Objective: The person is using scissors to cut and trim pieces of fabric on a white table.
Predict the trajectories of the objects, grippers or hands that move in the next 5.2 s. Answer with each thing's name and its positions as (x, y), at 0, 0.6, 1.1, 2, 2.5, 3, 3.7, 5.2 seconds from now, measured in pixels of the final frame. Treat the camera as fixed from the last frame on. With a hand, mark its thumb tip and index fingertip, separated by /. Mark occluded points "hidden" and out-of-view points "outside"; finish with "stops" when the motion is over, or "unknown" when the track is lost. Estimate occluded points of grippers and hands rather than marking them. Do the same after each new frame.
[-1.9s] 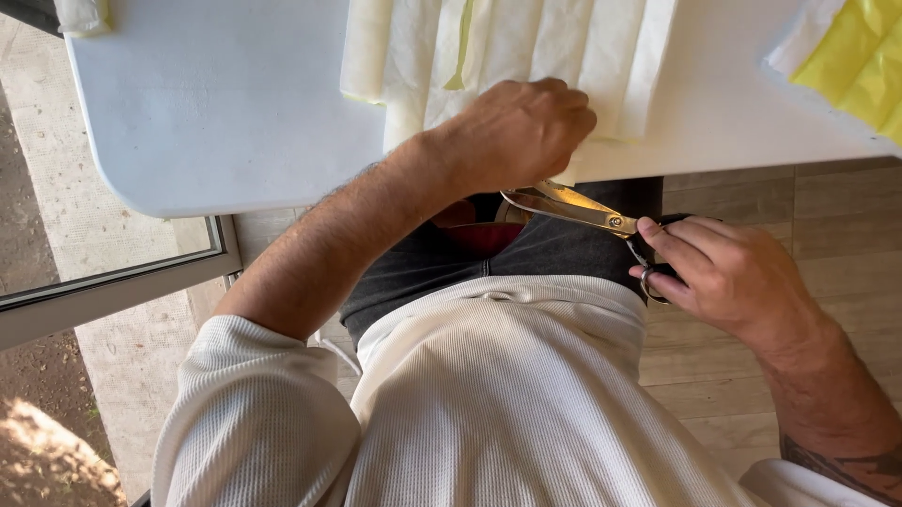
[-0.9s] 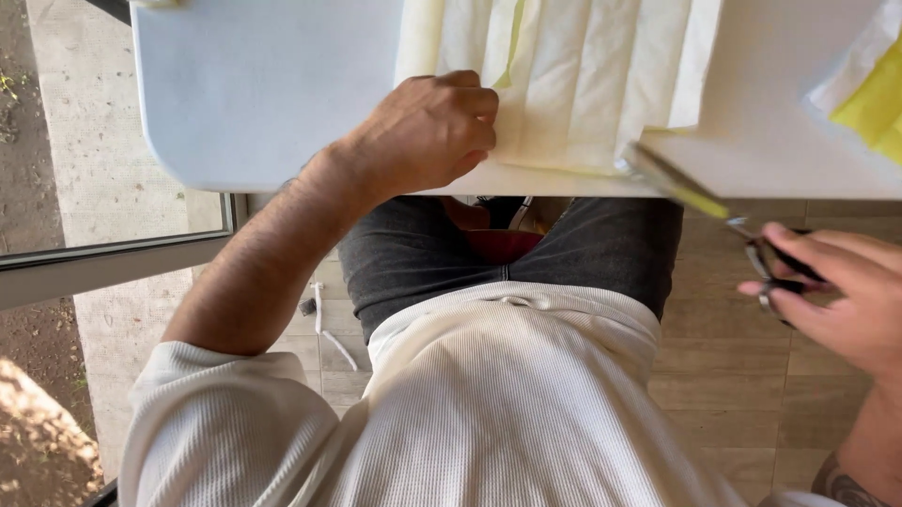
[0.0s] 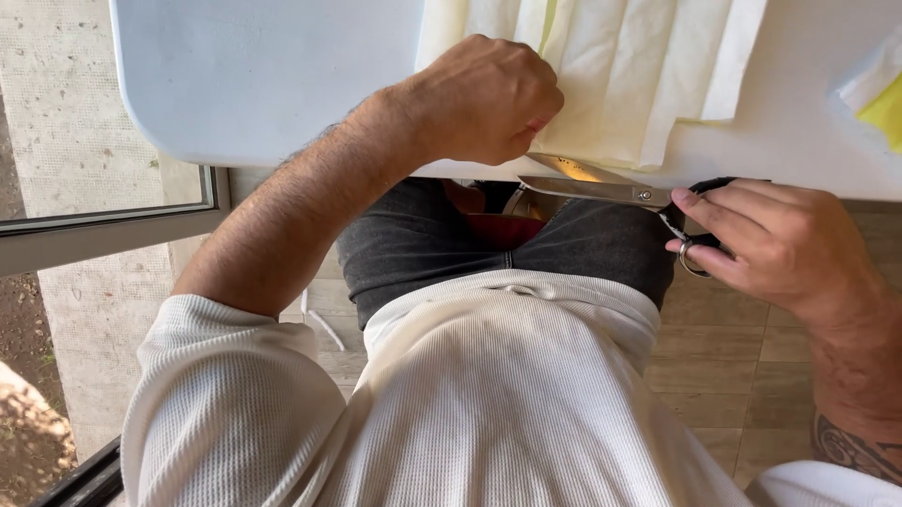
metal scissors with black handles: (641, 194) (642, 185) (621, 186) (684, 246) (685, 237) (677, 227) (674, 230) (697, 215)
cream quilted fabric panel: (592, 70) (589, 67) (585, 66) (571, 36) (567, 43) (557, 60) (555, 72) (589, 68)
left hand: (524, 108)/(516, 127) (540, 91)/(536, 103) (500, 121)/(508, 126) (563, 101)/(553, 126) (600, 100)/(585, 125) (593, 153)/(569, 149) (537, 152)/(541, 150) (595, 140)/(594, 143)
right hand: (673, 239)/(679, 195) (675, 235)/(672, 187) (654, 236)/(659, 189) (705, 300)/(718, 250) (716, 283)/(727, 241) (709, 279)/(711, 232) (709, 283)/(704, 233) (719, 275)/(733, 226)

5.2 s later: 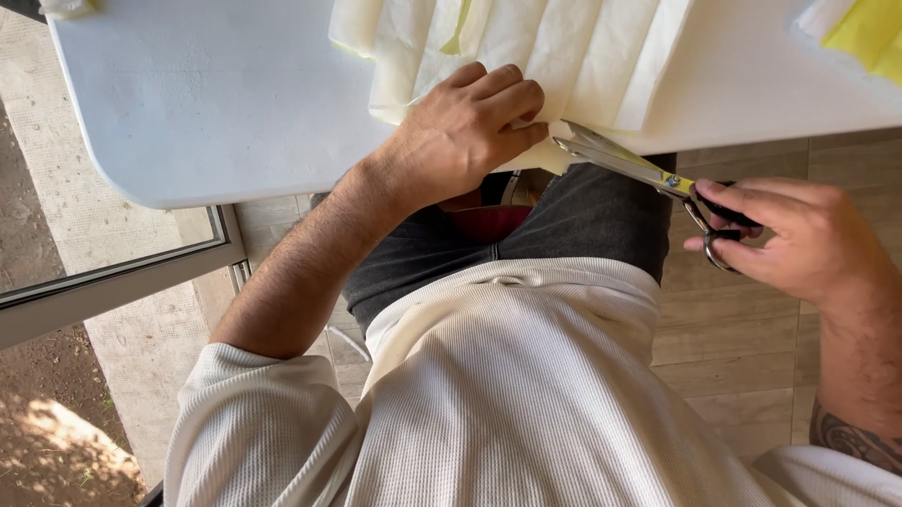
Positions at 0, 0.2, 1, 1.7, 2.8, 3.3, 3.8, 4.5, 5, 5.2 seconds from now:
metal scissors with black handles: (668, 180) (691, 181) (706, 202) (698, 184) (686, 177) (687, 176) (684, 179) (667, 175) (656, 171) (658, 171)
cream quilted fabric panel: (514, 54) (514, 52) (509, 53) (518, 64) (544, 76) (548, 78) (549, 80) (554, 85) (556, 87) (546, 84)
left hand: (537, 124)/(536, 127) (532, 123)/(533, 123) (535, 105)/(501, 140) (533, 101)/(507, 131) (521, 97)/(503, 134) (545, 114)/(507, 136) (536, 104)/(513, 130) (553, 117)/(538, 119) (547, 120)/(529, 124) (529, 123)/(536, 112)
right hand: (702, 238)/(706, 186) (710, 246)/(723, 189) (712, 242)/(738, 204) (730, 212)/(738, 179) (709, 210)/(719, 170) (711, 207)/(719, 167) (711, 211)/(719, 173) (696, 205)/(703, 171) (685, 195)/(687, 165) (685, 196)/(689, 163)

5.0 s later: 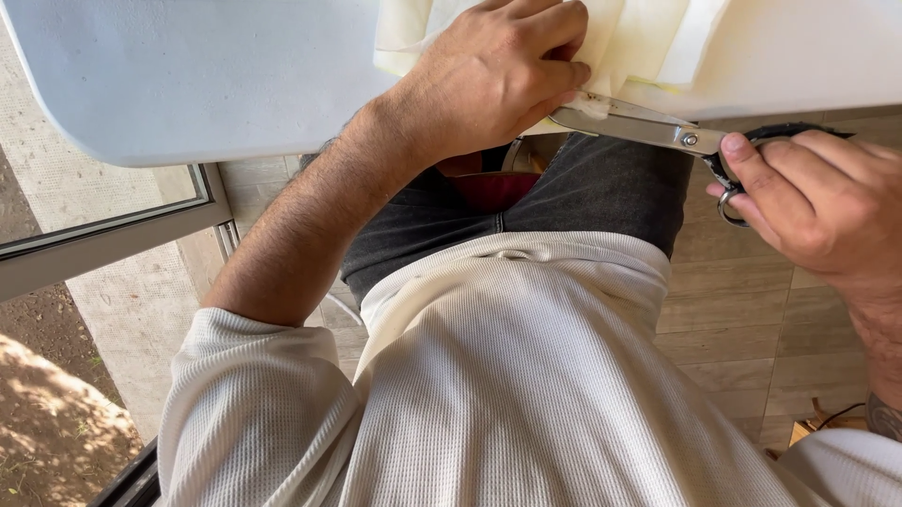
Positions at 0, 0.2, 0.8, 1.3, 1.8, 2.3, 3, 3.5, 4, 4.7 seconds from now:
metal scissors with black handles: (689, 139) (692, 140) (697, 145) (680, 140) (684, 137) (672, 138) (687, 123) (672, 123) (640, 111) (637, 122)
cream quilted fabric panel: (589, 35) (579, 31) (552, 37) (547, 38) (546, 41) (543, 13) outside outside outside outside
left hand: (575, 75)/(554, 80) (555, 78)/(564, 64) (509, 107)/(509, 89) (521, 71)/(482, 100) (514, 77)/(501, 87) (500, 78)/(505, 90) (510, 120)/(507, 95) (518, 82)/(505, 86) (515, 83)/(485, 86) (466, 113)/(475, 87)
right hand: (718, 167)/(727, 134) (718, 169)/(729, 132) (715, 174)/(732, 136) (710, 171)/(726, 139) (723, 154)/(727, 133) (725, 164)/(722, 139) (738, 153)/(737, 122) (709, 161)/(722, 119) (696, 149)/(692, 102) (684, 146)/(685, 117)

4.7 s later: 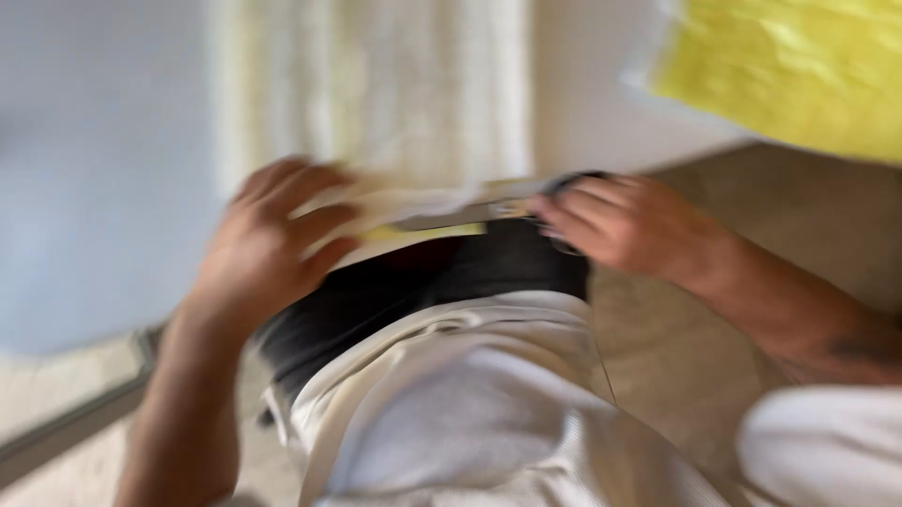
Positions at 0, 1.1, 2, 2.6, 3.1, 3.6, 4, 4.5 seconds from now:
metal scissors with black handles: (505, 210) (507, 203) (520, 195) (496, 200) (495, 200) (492, 203) (501, 194) (484, 196)
cream quilted fabric panel: (378, 99) (391, 127) (384, 151) (402, 155) stops
left hand: (358, 233)/(360, 212) (360, 205)/(356, 207) (334, 211)/(329, 216) (371, 210)/(363, 206) (339, 222)/(338, 209) (324, 213)/(338, 219) (340, 207)/(328, 219) (343, 203)/(327, 215)
right hand: (547, 221)/(537, 200) (557, 221)/(540, 190) (553, 213)/(542, 184) (537, 211)/(520, 182) (534, 212)/(512, 180) (527, 221)/(509, 184) (537, 204)/(523, 176) (527, 217)/(504, 180)

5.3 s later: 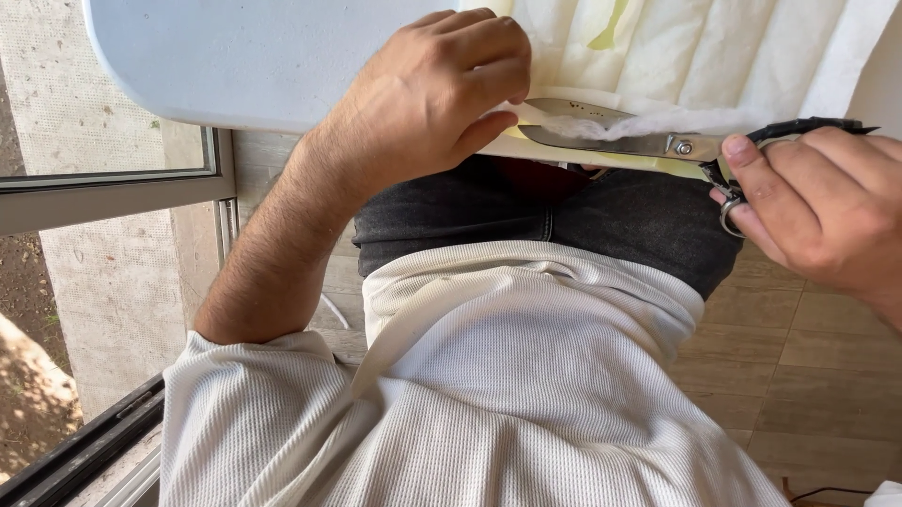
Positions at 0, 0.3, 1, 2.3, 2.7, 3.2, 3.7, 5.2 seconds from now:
metal scissors with black handles: (682, 146) (682, 149) (672, 142) (667, 245) (597, 260) (600, 279) (584, 243) (505, 232)
cream quilted fabric panel: (662, 59) (659, 61) (668, 65) hidden (624, 39) (583, 49) stops
thin strip of white batting: (641, 127) (641, 127) (641, 127) hidden outside (452, 190) (402, 222) (376, 219)
left hand: (508, 99)/(502, 97) (493, 74)/(467, 124) (530, 97)/(500, 106) unknown
right hand: (729, 182)/(730, 135) (731, 185)/(730, 138) (722, 170)/(723, 129) (657, 293)/(693, 253) (592, 317)/(622, 265) (649, 349)/(620, 295) (618, 312)/(606, 260) (523, 307)/(520, 250)

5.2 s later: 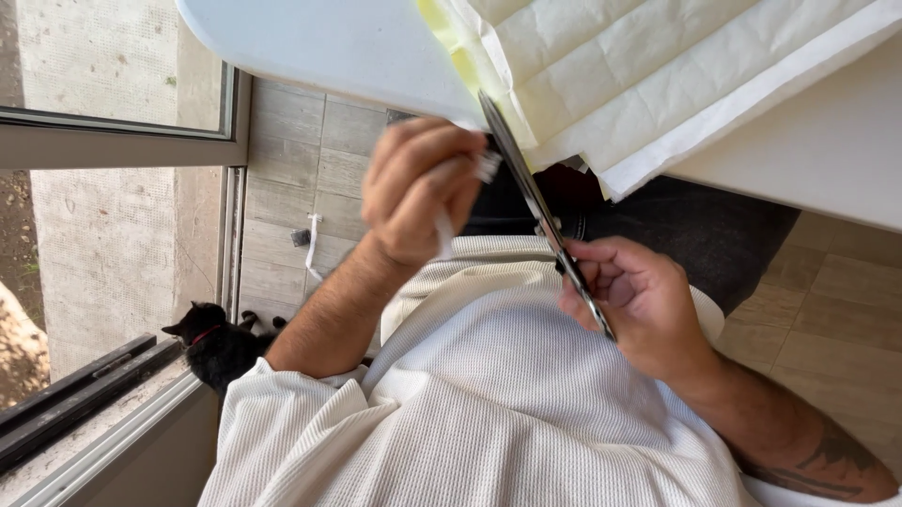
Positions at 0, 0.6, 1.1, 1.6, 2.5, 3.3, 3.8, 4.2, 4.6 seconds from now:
metal scissors with black handles: (550, 232) (556, 304) (644, 345) (799, 268) (885, 237) (815, 178) (795, 172) (798, 179) (809, 176)
cream quilted fabric panel: (634, 70) (634, 70) (587, 7) (602, 36) (598, 22) (608, 45) (613, 60) (613, 66) (620, 73)
right hand: (559, 308)/(562, 252) (585, 373)/(574, 313) (690, 417)/(654, 343) (772, 323)/(833, 271) (901, 260)/outside (846, 188)/(892, 148) (819, 183)/(866, 146) (825, 175)/(871, 168) (846, 168)/(875, 165)

